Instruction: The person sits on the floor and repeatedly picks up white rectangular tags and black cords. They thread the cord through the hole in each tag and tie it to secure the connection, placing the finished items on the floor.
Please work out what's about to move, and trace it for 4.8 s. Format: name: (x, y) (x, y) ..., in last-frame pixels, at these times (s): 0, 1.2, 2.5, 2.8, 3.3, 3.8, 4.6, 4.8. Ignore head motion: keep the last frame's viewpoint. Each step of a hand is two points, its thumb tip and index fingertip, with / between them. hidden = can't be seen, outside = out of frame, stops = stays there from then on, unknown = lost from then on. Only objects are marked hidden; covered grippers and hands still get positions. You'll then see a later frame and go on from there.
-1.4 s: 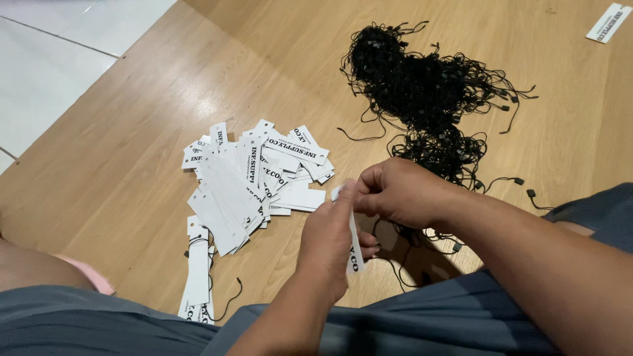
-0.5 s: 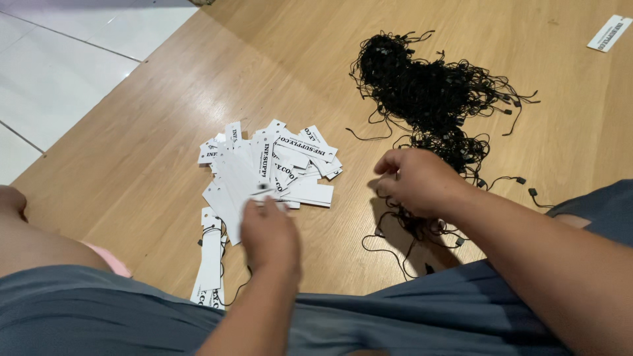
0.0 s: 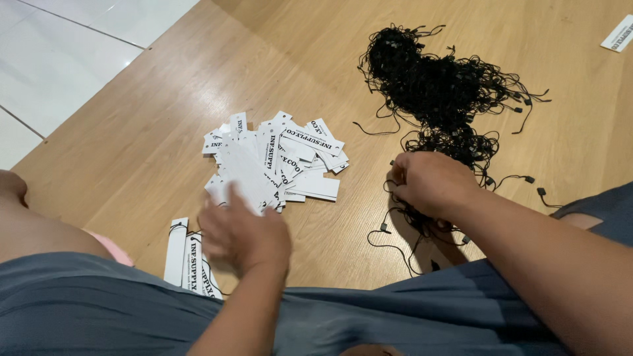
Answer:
white printed tag: (313, 186) hidden hidden hidden hidden (313, 191) (344, 154) (321, 162)
white printed tag: hidden hidden hidden hidden hidden hidden (348, 153) (325, 158)
black cord: hidden (362, 173) (358, 187) (361, 183) (372, 168) (363, 184) (373, 156) (370, 161)
left hand: (264, 211)/(229, 187) (351, 176)/(358, 176) (363, 188)/(370, 191) (351, 186)/(354, 190) (338, 217)/(336, 185) (310, 203)/(320, 186) (339, 158)/(344, 151) (310, 160)/(311, 148)
right hand: (397, 190)/(396, 181) (371, 175)/(370, 176) (356, 180)/(347, 177) (374, 191)/(374, 196) (367, 158)/(375, 169) (364, 189)/(358, 181) (376, 163)/(362, 152) (376, 165)/(361, 154)

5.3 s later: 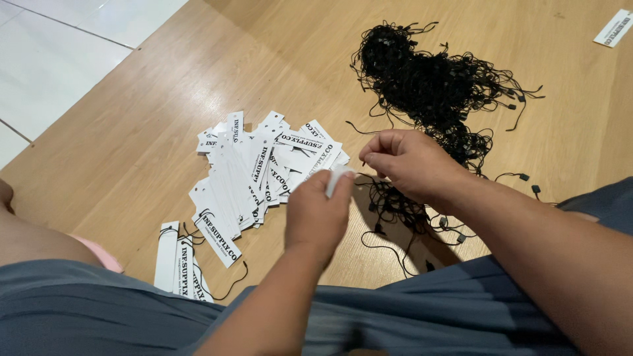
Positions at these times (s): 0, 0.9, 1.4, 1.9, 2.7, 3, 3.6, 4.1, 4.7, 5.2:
white printed tag: (337, 180) (345, 162) (345, 181) (346, 181) (360, 198) (365, 205) (339, 226) (335, 228) (345, 238) (341, 233)
black cord: (363, 164) (379, 135) (348, 165) (345, 174) (343, 173) (344, 167) (345, 178) (341, 194) (343, 207) (338, 203)
left hand: (346, 178)/(347, 192) (321, 178)/(318, 185) (339, 179)/(341, 184) (343, 176)/(345, 181) (339, 170)/(341, 179) (339, 164)/(339, 169) (335, 201)/(333, 199) (327, 201)/(325, 194) (343, 193)/(350, 197) (328, 189)/(342, 191)
right hand: (367, 162)/(360, 164) (379, 145)/(377, 149) (357, 162)/(352, 162) (353, 173)/(351, 173) (346, 180)/(343, 170) (350, 167)/(342, 164) (356, 149)/(352, 150) (351, 195)/(353, 190) (345, 211)/(346, 212) (349, 213)/(355, 214)

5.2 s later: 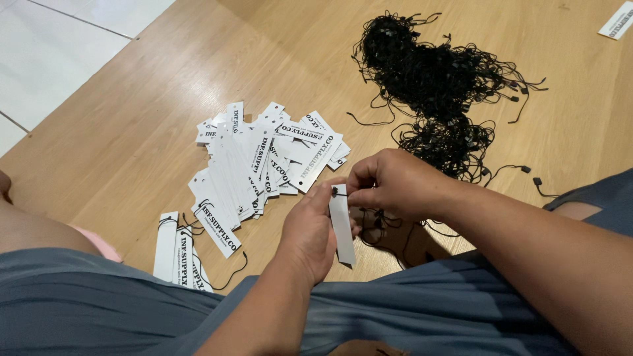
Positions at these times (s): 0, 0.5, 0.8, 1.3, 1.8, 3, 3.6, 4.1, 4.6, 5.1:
white printed tag: (341, 224) (350, 229) (345, 230) (347, 225) (351, 209) (362, 219) (349, 215) (373, 220) (352, 204) (338, 217)
black cord: (338, 194) (350, 205) (347, 200) (342, 192) (337, 183) (343, 189) (351, 180) (341, 185) (343, 172) (343, 183)
left hand: (328, 180)/(342, 182) (343, 186)/(358, 187) (342, 179)/(352, 171) (344, 174)/(358, 171) (323, 176)/(333, 187) (373, 172)/(369, 197) (336, 170)/(360, 194) (371, 171)/(371, 216) (350, 177)/(364, 194) (337, 170)/(348, 188)
right hand: (350, 205)/(355, 205) (353, 200)/(360, 204) (344, 206)/(339, 156) (345, 191)/(341, 174) (346, 188)/(347, 184) (353, 194)/(359, 196) (353, 193)/(353, 195) (351, 193)/(345, 193) (352, 173)/(354, 177) (345, 187)/(351, 191)

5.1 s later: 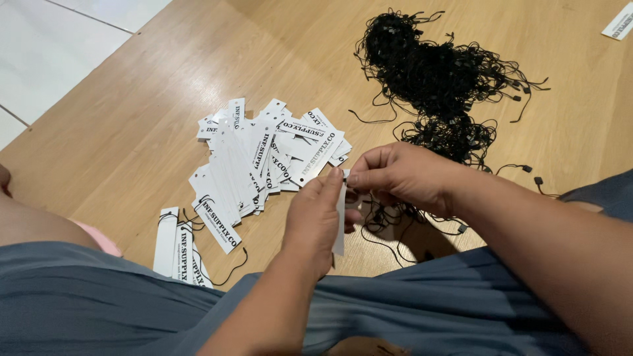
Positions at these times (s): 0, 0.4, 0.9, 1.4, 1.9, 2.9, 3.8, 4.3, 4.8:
white printed tag: (340, 214) hidden hidden hidden (262, 229) stops
black cord: (345, 180) hidden hidden hidden (275, 204) stops
black cord: hidden hidden hidden hidden (355, 180) (375, 155) (357, 163) (351, 162) (375, 156)
left hand: (339, 166)/(350, 185) (301, 179)/(304, 190) (281, 198)/(267, 178) (293, 188)/(276, 156) (359, 180)/(357, 175) (371, 183)/(370, 185) (357, 170)/(372, 181) (373, 175)/(367, 195) (374, 181)/(362, 195)
right hand: (347, 184)/(353, 188) (367, 174)/(364, 167) (385, 185)/(387, 178) (401, 178)/(405, 186) (361, 174)/(359, 176) (388, 128)/(387, 124) (363, 157)/(366, 163) (355, 160)/(370, 189) (378, 109)/(380, 119)

